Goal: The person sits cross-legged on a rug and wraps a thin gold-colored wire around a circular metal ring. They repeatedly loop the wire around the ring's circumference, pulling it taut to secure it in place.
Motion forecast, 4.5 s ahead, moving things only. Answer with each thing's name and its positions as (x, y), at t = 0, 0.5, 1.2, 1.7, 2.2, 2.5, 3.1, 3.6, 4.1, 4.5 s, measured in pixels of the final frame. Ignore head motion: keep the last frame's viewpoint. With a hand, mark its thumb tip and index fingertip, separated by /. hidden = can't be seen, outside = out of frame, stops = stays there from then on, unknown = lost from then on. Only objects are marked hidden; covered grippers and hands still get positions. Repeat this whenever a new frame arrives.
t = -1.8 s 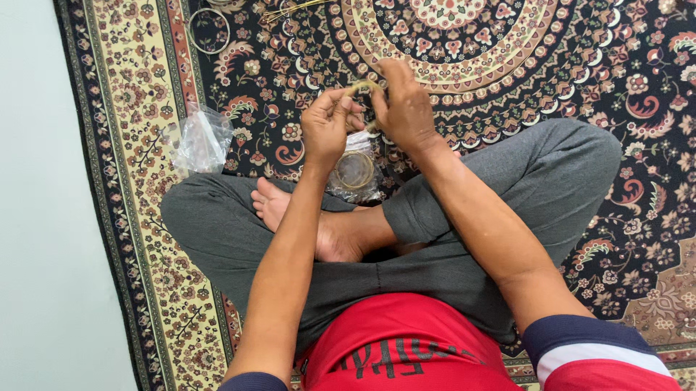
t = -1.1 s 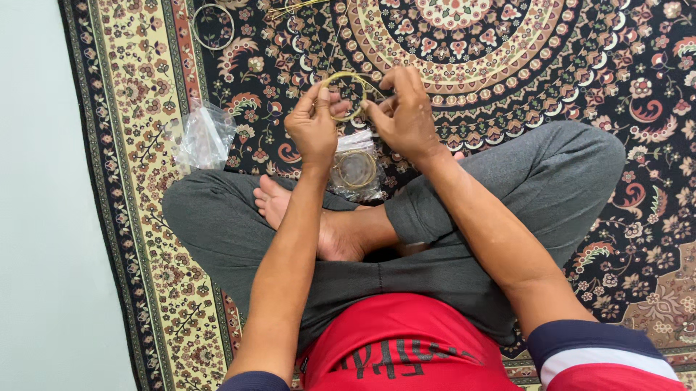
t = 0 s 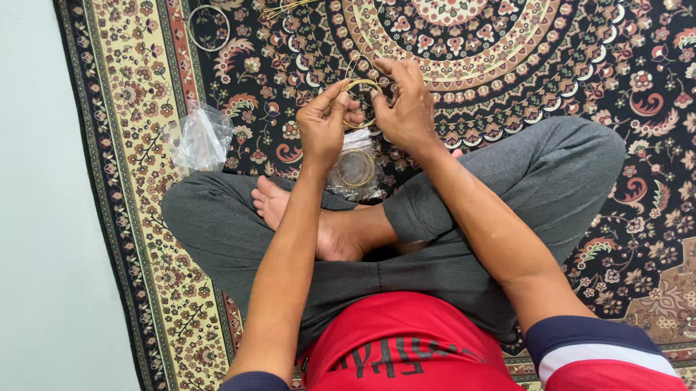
left hand: (345, 95)/(347, 80) (353, 98)/(356, 90) (344, 96)/(351, 91) (340, 94)/(347, 91) (338, 94)/(344, 90) (336, 92)/(343, 86) (343, 95)/(342, 80) (319, 103)/(328, 72) (323, 126)/(330, 80) (313, 131)/(320, 88)
right hand: (378, 90)/(377, 62) (390, 62)/(389, 63) (425, 40)/(431, 28) (373, 100)/(376, 101) (389, 92)/(382, 97) (369, 98)/(372, 92) (376, 79)/(379, 79) (375, 45)/(372, 39) (399, 43)/(393, 31) (439, 47)/(428, 39)

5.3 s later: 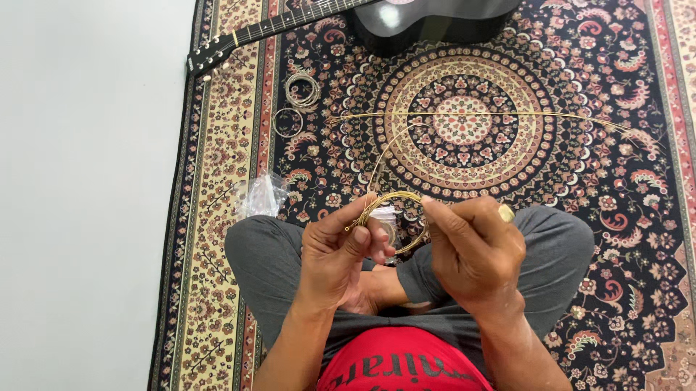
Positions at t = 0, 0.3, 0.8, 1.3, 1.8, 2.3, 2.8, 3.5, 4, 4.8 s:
coil of gold guitar strings: (396, 223) (400, 221) (392, 226) (392, 228) (392, 231) (391, 232) (386, 221) (387, 211) (394, 210) (393, 190)
left hand: (368, 231)/(369, 198) (372, 227)/(375, 194) (354, 219)/(371, 201) (355, 213)/(373, 207) (362, 212)/(377, 211) (362, 212)/(377, 212) (357, 210)/(372, 205) (361, 218)/(374, 212) (388, 237)/(387, 226) (386, 224)/(375, 206)
right hand: (431, 206)/(425, 207) (424, 197)/(421, 189) (409, 206)/(403, 193) (409, 206)/(403, 198) (408, 209)/(404, 204) (420, 203)/(456, 144) (404, 210)/(401, 208) (394, 211)/(389, 176) (375, 229)/(384, 172) (408, 203)/(389, 180)

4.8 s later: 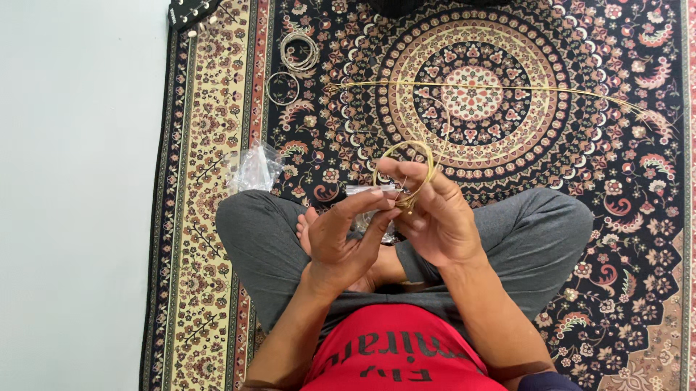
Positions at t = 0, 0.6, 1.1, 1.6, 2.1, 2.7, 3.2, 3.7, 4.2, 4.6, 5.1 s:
coil of gold guitar strings: (405, 173) (407, 155) (386, 170) (383, 171) (382, 171) (390, 176) (391, 178) (393, 182) (391, 190) (391, 190) (386, 191)
left hand: (396, 209)/(384, 190) (390, 210)/(406, 218) (363, 184)/(369, 178) (366, 188)/(368, 185) (361, 187)/(363, 184) (374, 190)/(369, 182) (381, 194)/(369, 190) (378, 195)/(369, 186) (370, 180)/(382, 184) (368, 179)/(379, 184) (366, 179)/(375, 189)
right hand: (420, 187)/(399, 161) (434, 170)/(417, 167) (416, 179)/(403, 164) (439, 169)/(445, 163) (447, 172)/(453, 170) (446, 172)/(455, 168) (445, 173)/(452, 166) (434, 181)/(436, 161) (418, 171)/(414, 159) (407, 178)/(406, 165) (407, 178)/(401, 182)

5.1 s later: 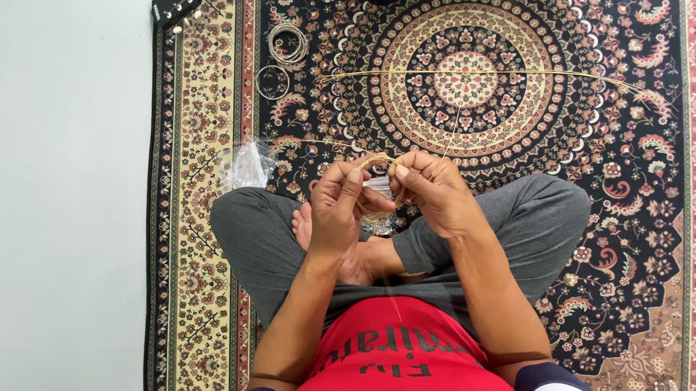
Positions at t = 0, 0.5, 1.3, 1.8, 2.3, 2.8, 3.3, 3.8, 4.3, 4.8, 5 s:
coil of gold guitar strings: (376, 182) (376, 182) (373, 177) (354, 171) (356, 170) (348, 163) (346, 162) (348, 163) (351, 166) (348, 168) (359, 170)
left hand: (356, 170)/(365, 180) (354, 170)/(361, 179) (346, 168)/(356, 176) (326, 164)/(336, 169) (329, 165)/(338, 167) (318, 163)/(328, 165) (318, 165)/(324, 165) (318, 164)/(326, 166) (322, 167)/(330, 175) (318, 168)/(329, 171) (329, 169)/(341, 172)
right hand: (397, 168)/(392, 172) (391, 170)/(388, 168) (425, 157)/(425, 168) (495, 129)/(486, 123) (406, 169)/(411, 150) (368, 194)/(381, 181) (372, 189)/(377, 183) (383, 185)/(388, 178) (369, 172)/(380, 167) (394, 160)/(395, 176) (370, 166)/(382, 163)

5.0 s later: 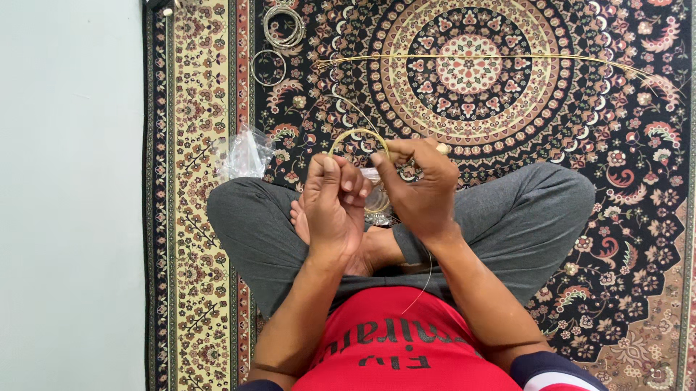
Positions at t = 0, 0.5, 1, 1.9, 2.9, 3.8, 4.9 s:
coil of gold guitar strings: (360, 159) (371, 163) (368, 165) (368, 164) (361, 166) (375, 168) (404, 182)
left hand: (329, 158)/(341, 161) (343, 155)/(357, 147) (342, 156)/(357, 148) (340, 155)/(354, 146) (334, 154)/(347, 143) (353, 154)/(359, 144) (378, 182)/(384, 170)
right hand: (371, 154)/(384, 151) (390, 144)/(391, 150) (396, 147)/(395, 150) (408, 144)/(400, 140) (403, 172)/(404, 163) (392, 180)/(393, 147) (397, 149)/(387, 147)

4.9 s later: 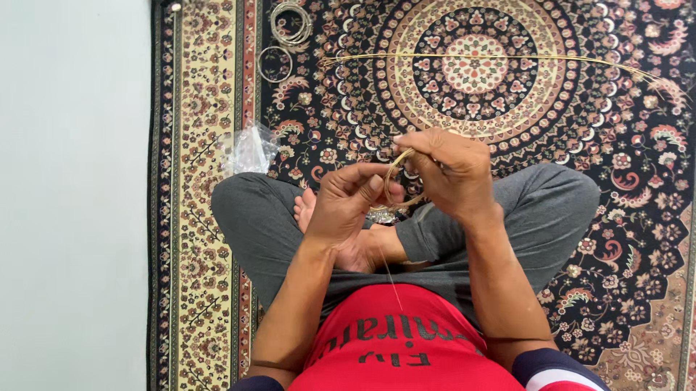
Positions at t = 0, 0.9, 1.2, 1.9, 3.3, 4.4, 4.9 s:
coil of gold guitar strings: (409, 178) (422, 166) (419, 168) (416, 176) (423, 148) (446, 130) (446, 132)
left hand: (382, 178)/(388, 167) (389, 165)/(396, 157) (393, 163)/(398, 165) (392, 172)/(397, 175) (377, 168)/(392, 166) (329, 160)/(334, 158) (326, 176)/(259, 154)
right hand: (402, 145)/(392, 142) (431, 136)/(430, 133) (430, 140)/(427, 135) (416, 142)/(416, 142) (449, 129)/(449, 111) (484, 115)/(481, 100) (485, 119)/(486, 105)

